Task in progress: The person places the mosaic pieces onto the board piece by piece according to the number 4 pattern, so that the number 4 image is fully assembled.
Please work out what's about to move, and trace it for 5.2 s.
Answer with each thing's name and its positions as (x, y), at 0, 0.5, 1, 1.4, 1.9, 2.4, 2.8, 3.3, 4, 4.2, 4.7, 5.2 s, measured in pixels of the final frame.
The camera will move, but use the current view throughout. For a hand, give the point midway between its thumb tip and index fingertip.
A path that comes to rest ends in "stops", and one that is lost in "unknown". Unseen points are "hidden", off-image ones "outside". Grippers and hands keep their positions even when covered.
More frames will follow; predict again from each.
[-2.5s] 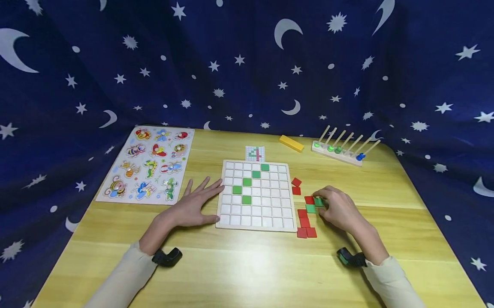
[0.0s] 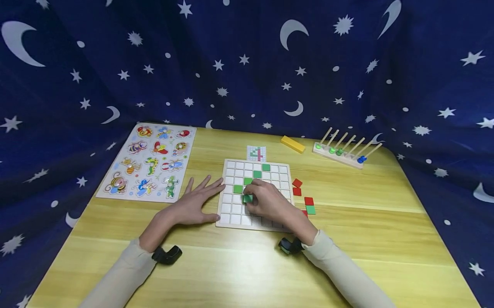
green square mosaic tile: (248, 198) (238, 199) stops
green square mosaic tile: (310, 210) (310, 210) (310, 210) (310, 210) (310, 210) (310, 210) (310, 209) (314, 215) (305, 205) (291, 204) (270, 201) (258, 200)
right hand: (251, 201) (240, 202) (241, 202) (241, 204) (276, 202) (317, 214) (319, 217) (319, 218) (308, 208) (295, 206) (272, 203) (261, 204)

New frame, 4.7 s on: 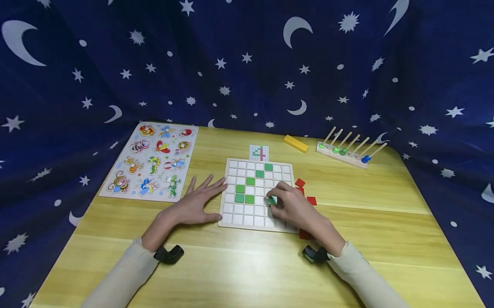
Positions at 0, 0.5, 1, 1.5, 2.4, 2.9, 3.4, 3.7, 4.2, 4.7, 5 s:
green square mosaic tile: (272, 201) (261, 200) stops
red square mosaic tile: (300, 183) (300, 183) (300, 183) (301, 182) (302, 180) (284, 173) (269, 173) stops
right hand: (275, 204) (263, 204) (265, 203) (301, 190) (305, 181) (286, 174) (272, 176) stops

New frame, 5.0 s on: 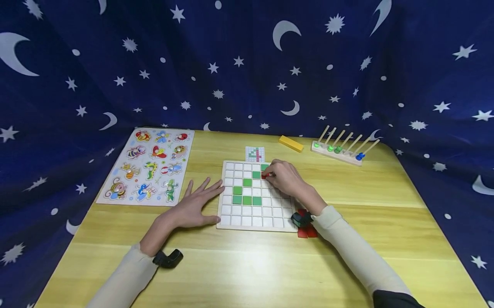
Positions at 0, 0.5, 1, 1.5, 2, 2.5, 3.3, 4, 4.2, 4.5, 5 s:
red square mosaic tile: hidden hidden (297, 190) (297, 186) (281, 183) (267, 183) stops
red square mosaic tile: hidden hidden hidden hidden hidden hidden hidden hidden (310, 198) (308, 197) (287, 192)
right hand: (269, 177) (282, 178) (303, 191) (303, 189) (287, 185) (270, 186) (287, 187) (310, 196) (313, 201) (313, 201) (291, 195)

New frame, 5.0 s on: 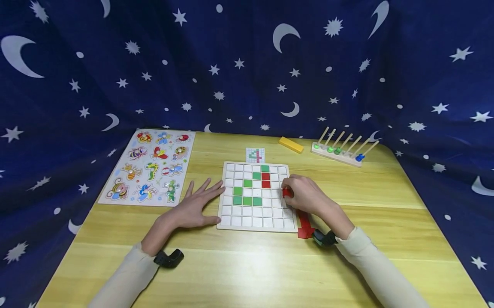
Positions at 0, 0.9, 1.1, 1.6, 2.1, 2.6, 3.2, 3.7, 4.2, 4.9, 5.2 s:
red square mosaic tile: (287, 192) (267, 191) stops
red square mosaic tile: (303, 215) hidden hidden hidden (302, 209) (303, 205) (281, 197) (267, 200) stops
right hand: (291, 195) (271, 196) (272, 197) (292, 202) (305, 210) (307, 207) (285, 201) (273, 204) (271, 206) (303, 215) (310, 220)

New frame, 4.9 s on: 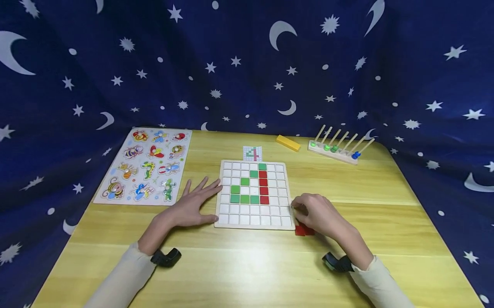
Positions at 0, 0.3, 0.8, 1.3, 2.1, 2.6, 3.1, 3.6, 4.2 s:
red square mosaic tile: hidden (302, 218) (302, 213) (284, 207) (263, 208) stops
red square mosaic tile: (299, 231) (299, 231) (299, 231) (299, 231) hidden hidden hidden (300, 229) (298, 218)
right hand: (300, 213) (307, 218) (306, 216) (288, 211) (268, 213) (274, 212) (301, 227) (305, 233) (302, 224)

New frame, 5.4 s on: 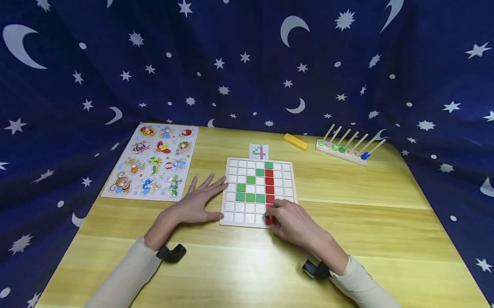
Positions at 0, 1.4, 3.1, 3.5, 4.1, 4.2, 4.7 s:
red square mosaic tile: hidden (316, 232) (282, 209) (282, 209) (283, 206) (284, 201) (279, 198)
right hand: (275, 225) (320, 232) (285, 214) (285, 212) (287, 211) (287, 206) (283, 199)

